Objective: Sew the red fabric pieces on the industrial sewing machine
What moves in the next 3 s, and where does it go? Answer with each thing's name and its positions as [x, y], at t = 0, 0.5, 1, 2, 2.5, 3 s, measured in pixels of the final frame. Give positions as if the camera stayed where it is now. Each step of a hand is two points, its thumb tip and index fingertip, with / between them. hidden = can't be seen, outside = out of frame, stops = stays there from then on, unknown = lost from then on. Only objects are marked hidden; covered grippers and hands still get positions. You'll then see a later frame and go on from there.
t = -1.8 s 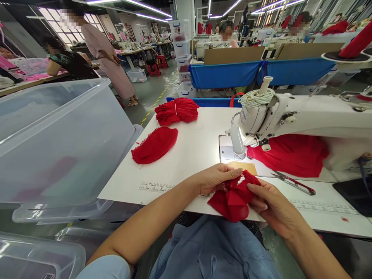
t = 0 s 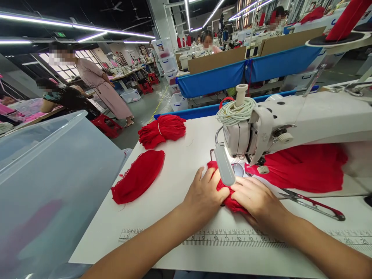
red gathered fabric piece: [228, 191] [231, 192] [237, 183] [230, 198] [231, 189] [232, 187]
left hand: [219, 189]/[219, 198] [222, 186]/[222, 194] [230, 179]/[228, 187] [232, 177]/[228, 175] [224, 160]/[225, 163] [226, 167]/[227, 165]
right hand: [238, 198]/[229, 200] [241, 195]/[231, 192] [253, 188]/[243, 192] [243, 194]/[237, 202] [246, 192]/[238, 198] [246, 193]/[235, 195]

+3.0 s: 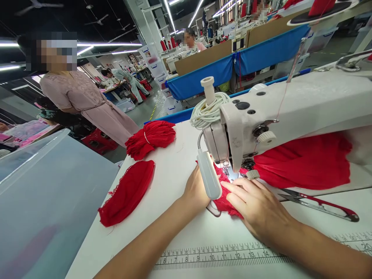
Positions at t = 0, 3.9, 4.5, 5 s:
red gathered fabric piece: [225, 196] [233, 184] [233, 182] [232, 179]
left hand: [216, 173]/[219, 171] [230, 200]/[229, 199] [223, 196]/[225, 198] [220, 183]/[227, 186]
right hand: [241, 202]/[230, 205] [247, 192]/[237, 193] [237, 193]/[243, 201] [242, 180]/[237, 183]

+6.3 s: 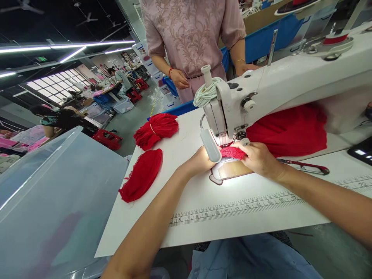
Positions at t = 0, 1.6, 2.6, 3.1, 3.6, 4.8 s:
red gathered fabric piece: [231, 153] [229, 158] [230, 159] stops
right hand: [240, 150]/[231, 153] [241, 153]/[233, 164] [240, 154]/[232, 160] [243, 156]/[232, 159] [243, 156]/[231, 161] [246, 161]/[232, 161]

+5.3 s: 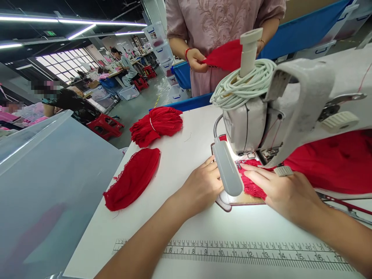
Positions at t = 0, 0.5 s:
left hand: [238, 191]/[227, 184] [231, 185]/[230, 184]

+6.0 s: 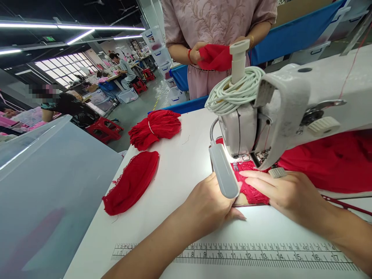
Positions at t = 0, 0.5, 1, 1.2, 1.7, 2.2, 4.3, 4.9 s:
red gathered fabric piece: [249, 185] [248, 184] [248, 182] [249, 182] [248, 182] [248, 181] [251, 180] [249, 176]
left hand: [256, 223]/[237, 192] [258, 225]/[239, 188] [251, 215]/[237, 182] [250, 215]/[234, 187] [250, 216]/[235, 186] [246, 210]/[237, 184] [233, 182]/[230, 179] [237, 180]/[241, 178]

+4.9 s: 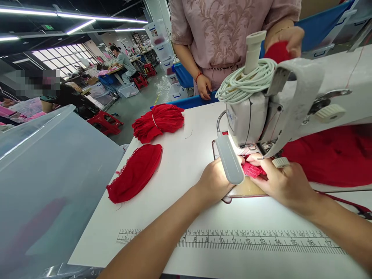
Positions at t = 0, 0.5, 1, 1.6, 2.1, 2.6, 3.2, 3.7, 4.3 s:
red gathered fabric piece: [251, 168] [248, 164] [248, 167] [247, 163] [247, 161] [247, 162] [249, 169] [250, 171] [252, 171]
left hand: [240, 172]/[243, 170] [243, 169]/[244, 175] [241, 168]/[244, 175] [241, 171]/[234, 176] [238, 172]/[235, 174] unknown
right hand: [252, 164]/[251, 160] [265, 163]/[254, 166] [254, 170]/[252, 176] [255, 165]/[254, 171] [256, 165]/[256, 166] [256, 166]/[256, 169] [263, 170]/[252, 178] [260, 174]/[249, 178] [260, 172]/[249, 175]

